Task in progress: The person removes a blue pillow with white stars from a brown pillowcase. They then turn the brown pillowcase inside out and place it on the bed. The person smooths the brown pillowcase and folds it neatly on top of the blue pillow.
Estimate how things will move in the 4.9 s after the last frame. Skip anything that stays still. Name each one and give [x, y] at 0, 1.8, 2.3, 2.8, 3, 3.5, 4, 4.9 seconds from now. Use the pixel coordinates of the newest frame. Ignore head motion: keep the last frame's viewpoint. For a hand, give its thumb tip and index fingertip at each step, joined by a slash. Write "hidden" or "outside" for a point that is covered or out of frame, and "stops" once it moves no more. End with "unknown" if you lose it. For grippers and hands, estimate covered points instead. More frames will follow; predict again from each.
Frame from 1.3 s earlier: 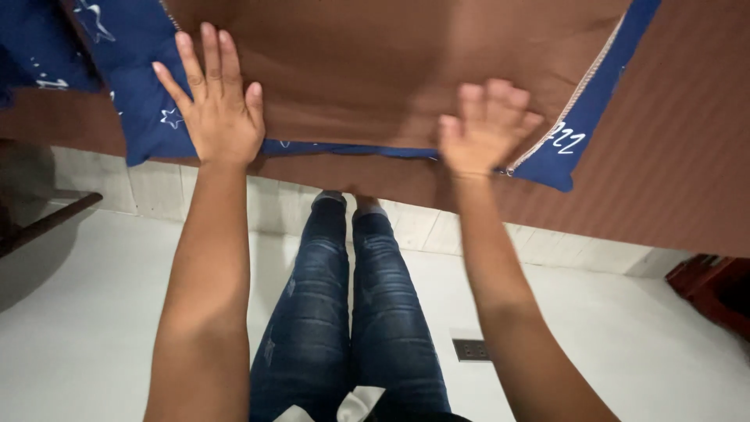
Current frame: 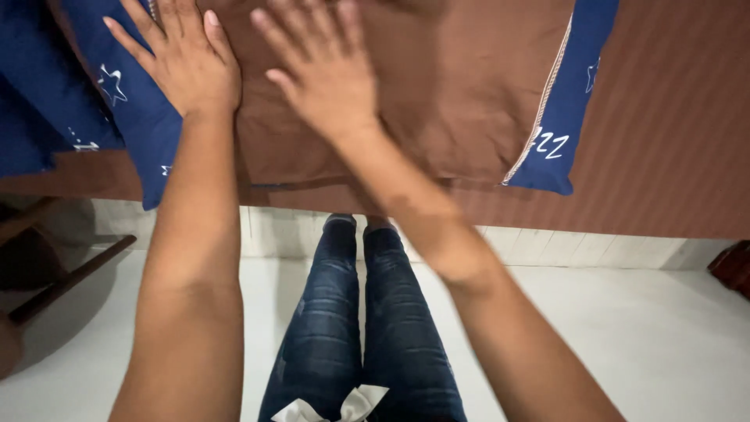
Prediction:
brown pillowcase: [387, 64] [387, 64] [387, 64] [387, 64] [387, 64] outside outside [387, 149]
left hand: [212, 13]/outside outside [544, 29]/outside outside [207, 34]/outside [190, 82]/[188, 73] unknown
right hand: [276, 71]/[267, 10] [530, 47]/[572, 12] [525, 50]/[566, 14] [527, 41]/[567, 4] [535, 41]/[568, 4] [555, 58]/[553, 73] unknown

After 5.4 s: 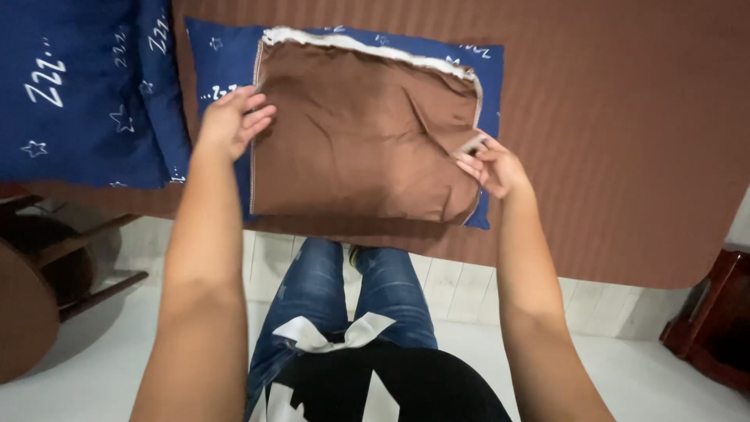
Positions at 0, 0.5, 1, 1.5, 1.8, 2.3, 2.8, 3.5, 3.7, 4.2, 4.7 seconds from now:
brown pillowcase: [363, 135] [365, 126] [368, 126] [378, 104] [366, 109] [366, 115] [361, 111] [363, 114] [361, 104] [360, 120] [360, 120]
left hand: [241, 88]/[253, 86] [279, 94]/[263, 66] [246, 64]/[236, 56] [324, 25]/[306, 1] [473, 109]/[472, 72] [277, 35]/[247, 15] [252, 84]/[248, 80] [259, 29]/[245, 29] [274, 26]/[245, 6] [372, 77]/[370, 44] [262, 84]/[235, 50]
right hand: [475, 152]/[469, 128] [452, 132]/[464, 111] [511, 76]/[512, 77] [475, 58]/[477, 52] [447, 91]/[464, 66] [478, 82]/[496, 79] [496, 105]/[503, 98] [479, 70]/[488, 72] [486, 64]/[495, 70] [429, 99]/[439, 74] [489, 131]/[491, 129]

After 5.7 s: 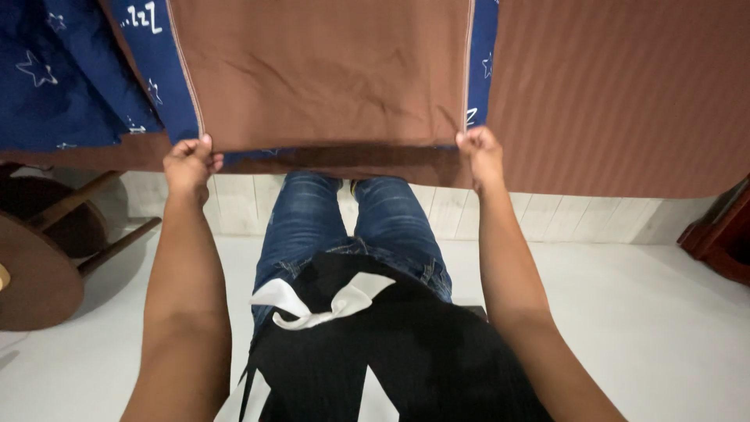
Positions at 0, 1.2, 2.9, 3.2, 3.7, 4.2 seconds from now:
brown pillowcase: [328, 64] [333, 55] [333, 55] [337, 50] [339, 51] [351, 54]
left hand: [206, 134]/[205, 140] [226, 78]/[198, 48] outside unknown
right hand: [457, 134]/[464, 137] [419, 79]/[440, 47] [429, 8]/outside outside outside outside

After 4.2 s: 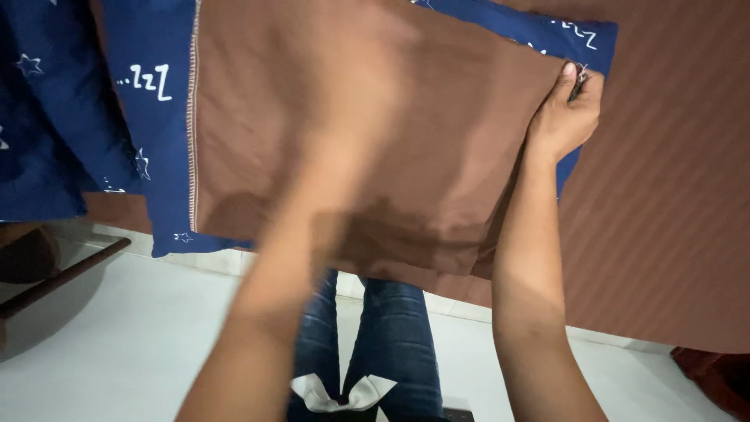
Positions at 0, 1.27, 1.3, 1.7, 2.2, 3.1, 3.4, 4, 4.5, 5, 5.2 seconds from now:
brown pillowcase: [375, 131] [367, 138] [367, 138] [367, 138] [367, 138] [367, 138] [367, 138] [367, 138] [367, 138] [363, 143] [360, 143]
left hand: [455, 71]/[456, 54] [260, 9]/outside [261, 9]/outside [282, 4]/outside [458, 87]/[461, 37] [363, 134]/[354, 87] [251, 111]/[231, 73] unknown
right hand: [572, 60]/[568, 79] [374, 85]/[384, 35] [395, 81]/[408, 32] [518, 68]/[537, 34] [522, 73]/[548, 37] [521, 70]/[547, 35] [464, 80]/[487, 48] [483, 177]/[520, 151] [513, 170]/[549, 147] [495, 225]/[511, 229] [489, 236]/[494, 238]

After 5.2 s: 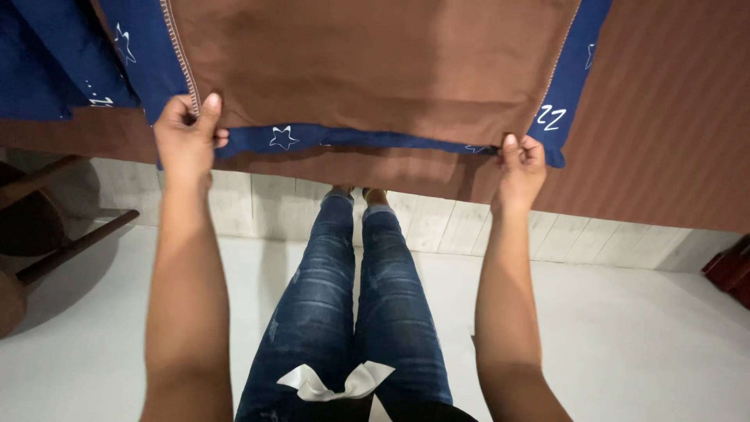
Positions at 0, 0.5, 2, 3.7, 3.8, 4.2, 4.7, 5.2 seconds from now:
brown pillowcase: [366, 53] [375, 53] [375, 53] [375, 53] [375, 53] [375, 31] outside [365, 37]
left hand: [208, 96]/[199, 101] [227, 83]/[184, 59] [240, 36]/outside unknown
right hand: [511, 137]/[517, 139] [502, 129]/[529, 109] [493, 127]/[527, 98] outside outside [561, 16]/[551, 18] outside [552, 98]/[545, 103]

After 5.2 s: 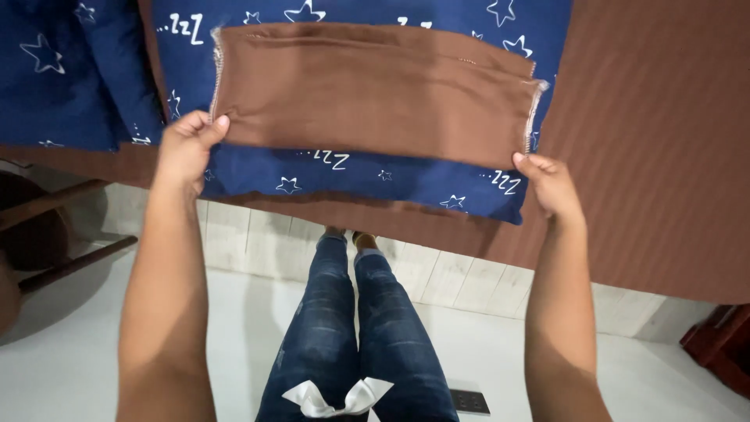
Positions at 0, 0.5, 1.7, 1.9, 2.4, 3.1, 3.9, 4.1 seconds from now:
left hand: [225, 116]/[218, 124] [222, 45]/[220, 60] [410, 76]/[407, 34] [303, 51]/[288, 25] [281, 55]/[266, 25] [292, 47]/[277, 28] [362, 51]/[344, 21] [251, 51]/[224, 29]
right hand: [522, 154]/[517, 158] [532, 84]/[530, 82] [466, 71]/[485, 36] [464, 71]/[482, 37] [285, 82]/[290, 44] [500, 65]/[524, 44] stops

